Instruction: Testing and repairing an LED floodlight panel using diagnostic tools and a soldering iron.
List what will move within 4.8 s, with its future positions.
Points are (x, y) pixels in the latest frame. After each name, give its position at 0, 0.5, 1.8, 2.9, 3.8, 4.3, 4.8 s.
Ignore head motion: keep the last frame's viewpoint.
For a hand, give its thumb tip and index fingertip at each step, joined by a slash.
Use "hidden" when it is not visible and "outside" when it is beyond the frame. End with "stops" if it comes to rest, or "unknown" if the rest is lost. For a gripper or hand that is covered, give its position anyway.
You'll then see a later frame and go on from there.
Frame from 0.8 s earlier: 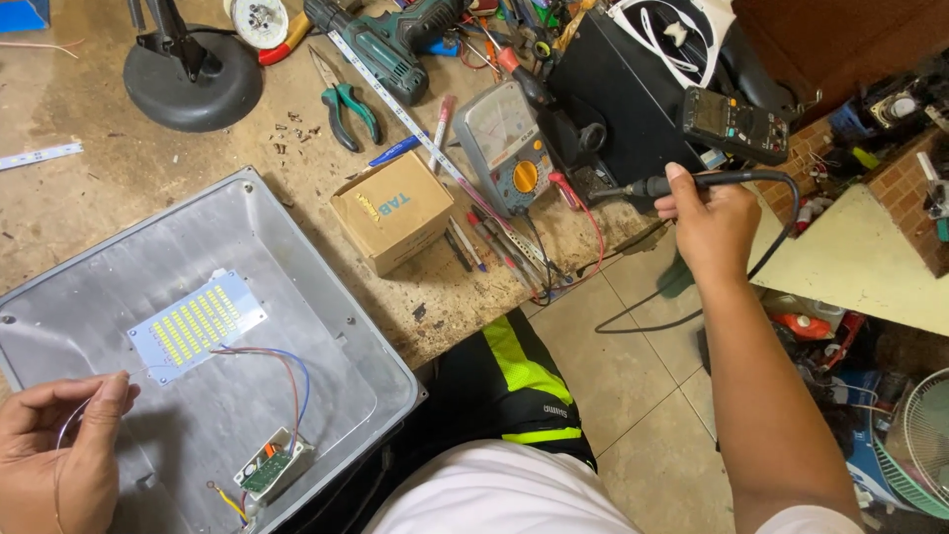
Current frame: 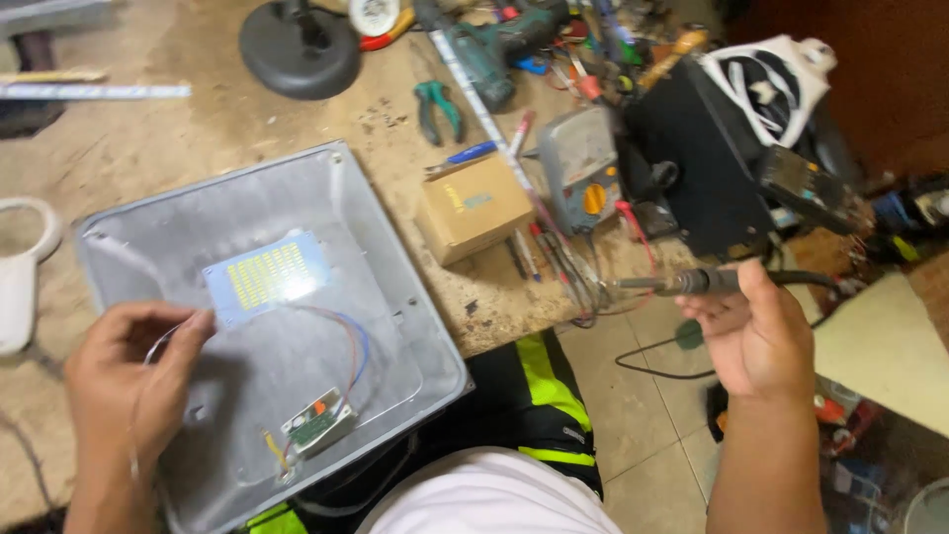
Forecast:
black soldering iron: (697, 282) (419, 269) (383, 263) (380, 264) stops
thin solder wire: (138, 400) (203, 374) (242, 352) stops
left hand: (207, 316)/(189, 317) (255, 293)/(244, 289) (270, 284)/(262, 284) (268, 285)/(261, 284) (266, 287)/(257, 287) (267, 288)/(261, 289) (263, 284)/(255, 282)
right hand: (748, 267)/(712, 303) (431, 260)/(430, 263) (390, 252)/(392, 253) (386, 254)/(390, 255) stops

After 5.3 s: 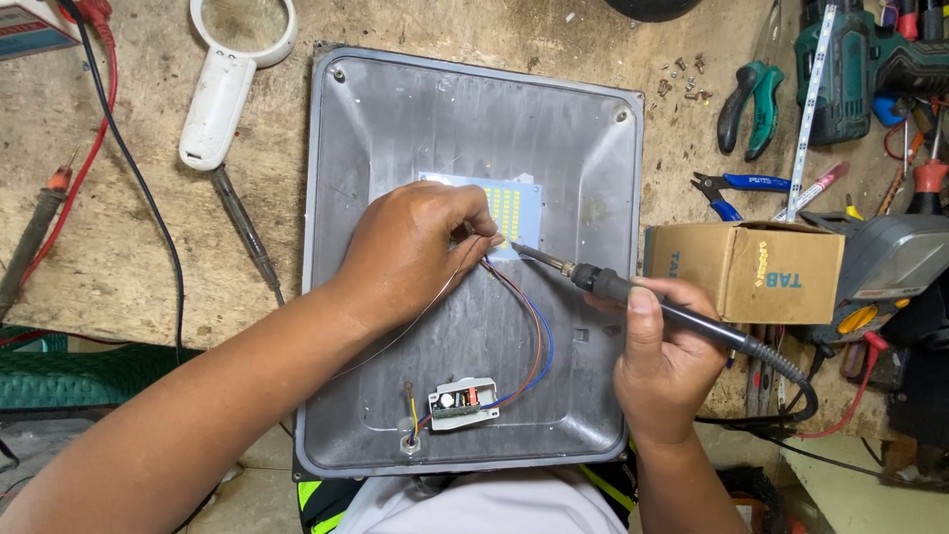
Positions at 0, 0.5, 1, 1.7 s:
black soldering iron: (617, 286) (624, 288) (620, 286) (730, 342)
thin solder wire: (424, 307) (425, 305) (429, 306) (347, 361)
left hand: (484, 240)/(482, 238) (485, 237)/(483, 235) (484, 242)/(486, 241) (445, 219)/(421, 225)
right hand: (637, 290)/(630, 284) (645, 290)/(637, 284) (639, 287)/(629, 281) (789, 380)/(786, 360)

